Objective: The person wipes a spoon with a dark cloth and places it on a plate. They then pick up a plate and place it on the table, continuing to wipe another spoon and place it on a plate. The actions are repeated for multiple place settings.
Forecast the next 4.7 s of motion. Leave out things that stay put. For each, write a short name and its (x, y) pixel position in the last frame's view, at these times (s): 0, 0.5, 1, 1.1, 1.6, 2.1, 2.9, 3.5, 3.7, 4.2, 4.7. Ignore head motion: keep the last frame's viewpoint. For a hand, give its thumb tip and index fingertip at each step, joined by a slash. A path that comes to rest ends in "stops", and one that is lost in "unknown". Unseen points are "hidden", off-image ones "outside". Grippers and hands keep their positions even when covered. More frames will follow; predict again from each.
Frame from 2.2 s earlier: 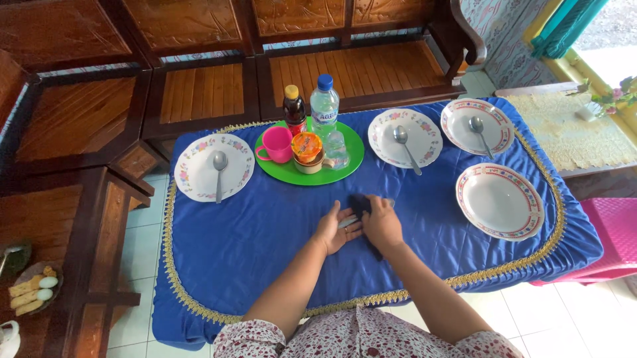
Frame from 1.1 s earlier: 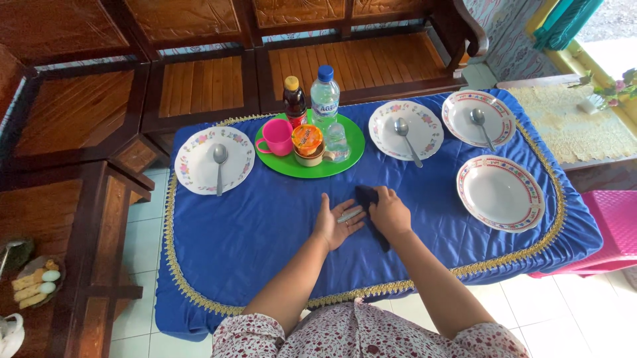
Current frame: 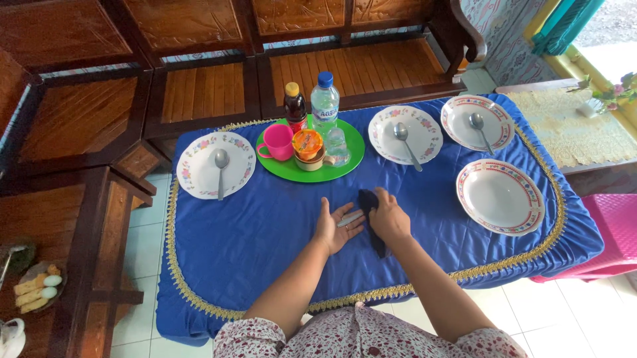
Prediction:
dark cloth: (369, 213) (359, 220) (357, 222) (361, 217) (382, 206) (381, 208) (384, 209) (385, 208) (377, 216) (383, 212) (377, 217)
left hand: (322, 197)/(354, 203) (323, 197)/(353, 203) (325, 198)/(354, 204) (330, 198)/(355, 203) (356, 220)/(356, 207) stops
right hand: (374, 210)/(377, 192) (358, 216)/(364, 205) (354, 217)/(364, 208) (361, 214)/(370, 206) (385, 204)/(394, 195) (386, 207)/(392, 196) (387, 207)/(396, 197) (388, 208)/(396, 197) (378, 212)/(388, 204) (385, 209)/(396, 202) (379, 215)/(388, 205)

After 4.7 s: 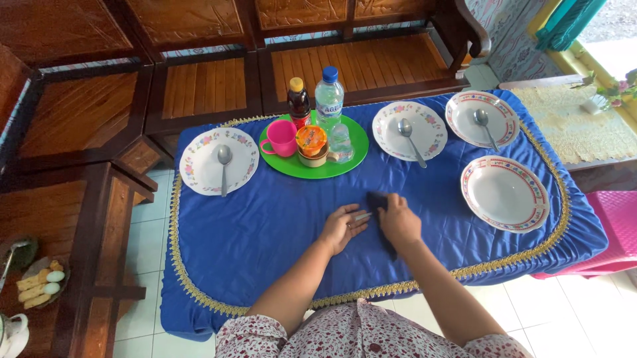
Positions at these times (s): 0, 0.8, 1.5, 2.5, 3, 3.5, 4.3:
dark cloth: (378, 214) (388, 207) (378, 214) (383, 207) (390, 203) (356, 222) (378, 212)
left hand: (356, 218)/(358, 205) (356, 219)/(360, 206) (360, 222)/(366, 211) (360, 220)/(364, 208) (361, 220)/(364, 209) (341, 201)/(358, 204) (334, 197)/(360, 205)
right hand: (380, 212)/(389, 202) (391, 206)/(395, 191) (380, 208)/(384, 195) (386, 203)/(392, 187) (395, 204)/(401, 188) (355, 221)/(362, 207) (380, 209)/(386, 198)

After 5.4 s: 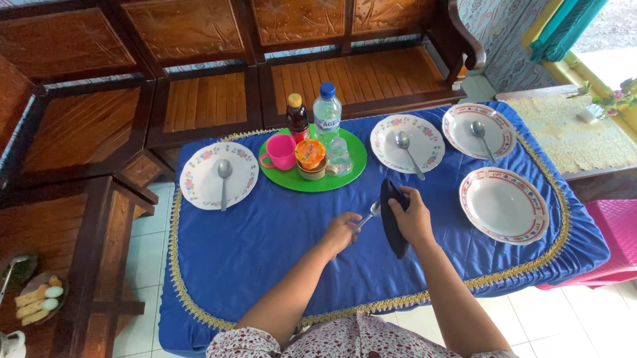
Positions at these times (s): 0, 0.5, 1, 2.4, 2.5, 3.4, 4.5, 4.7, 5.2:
metal spoon: (367, 218) (369, 225) (371, 225) (368, 224) (368, 225) (368, 224) (361, 231) stops
dark cloth: (392, 216) (386, 209) (381, 207) (379, 208) (369, 210) (380, 208) (362, 216) (365, 214) (364, 211)
right hand: (391, 201)/(401, 189) (393, 213)/(395, 197) (389, 212)/(386, 195) (387, 214)/(384, 197) (379, 217)/(374, 200) (389, 212)/(386, 195) (370, 222)/(366, 203) (374, 215)/(371, 198) (374, 214)/(370, 198)

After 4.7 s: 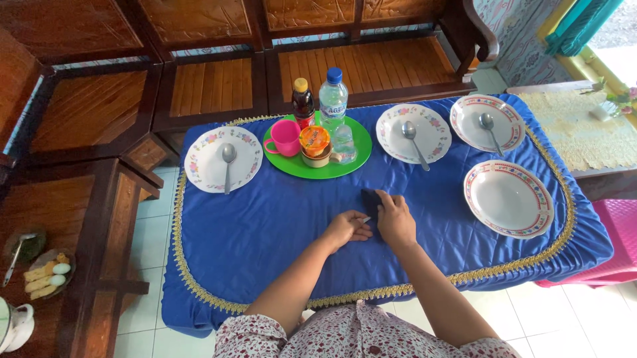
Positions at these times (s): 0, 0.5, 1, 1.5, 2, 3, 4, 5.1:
dark cloth: (371, 206) (370, 203) (369, 206) (372, 208) (370, 206) (354, 223) (355, 222) (387, 215)
left hand: (363, 221)/(368, 218) (361, 214)/(364, 210) (337, 197)/(362, 207) (361, 225)/(365, 211) (347, 193)/(357, 196) (328, 188)/(356, 194) (326, 189)/(354, 194) (357, 212)/(354, 196)
right hand: (380, 208)/(378, 191) (380, 207)/(378, 190) (377, 211)/(376, 194) (374, 217)/(378, 197) (374, 214)/(375, 195) (353, 226)/(361, 212) (353, 224)/(362, 213) (388, 203)/(392, 190)

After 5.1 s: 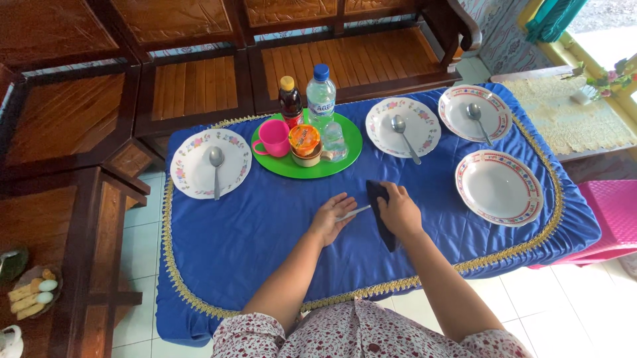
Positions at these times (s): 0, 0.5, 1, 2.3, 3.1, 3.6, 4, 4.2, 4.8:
dark cloth: (379, 212) (383, 210) (387, 209) (374, 192) (380, 194) (385, 202) (386, 217) (384, 209) (368, 227)
left hand: (349, 211)/(345, 194) (348, 216)/(347, 196) (353, 213)/(357, 203) (373, 210)/(377, 211) (374, 207)/(376, 204) (371, 209)/(375, 205) (368, 209)/(371, 206) (368, 206)/(372, 206) (328, 197)/(350, 198)
right hand: (380, 200)/(383, 186) (386, 201)/(390, 189) (390, 198)/(395, 185) (385, 199)/(376, 181) (384, 207)/(383, 188) (385, 198)/(384, 184) (377, 204)/(377, 193) (381, 198)/(380, 185) (361, 215)/(363, 201)

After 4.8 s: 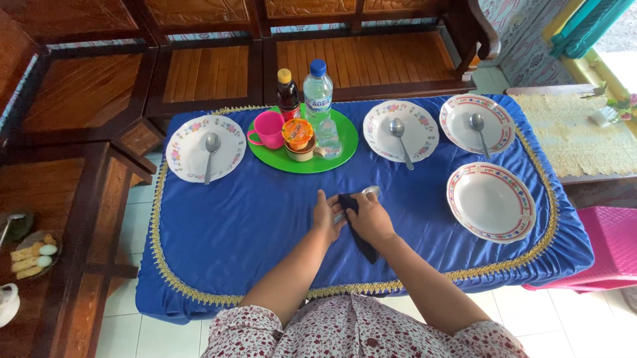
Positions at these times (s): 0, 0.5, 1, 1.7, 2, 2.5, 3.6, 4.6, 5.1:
metal spoon: (356, 204) (351, 212) (355, 205) (358, 206) (356, 206) (357, 204) (350, 215) (359, 210) (349, 219)
dark cloth: (355, 224) (364, 214) (357, 217) (351, 225) (375, 201) (356, 220) (360, 212) (354, 226) (360, 220)
right hand: (350, 211)/(353, 198) (362, 203)/(367, 190) (349, 207)/(352, 193) (344, 217)/(348, 202) (373, 196)/(377, 182) (347, 208)/(349, 196) (358, 203)/(364, 190) (344, 212)/(350, 199) (356, 206)/(364, 195)

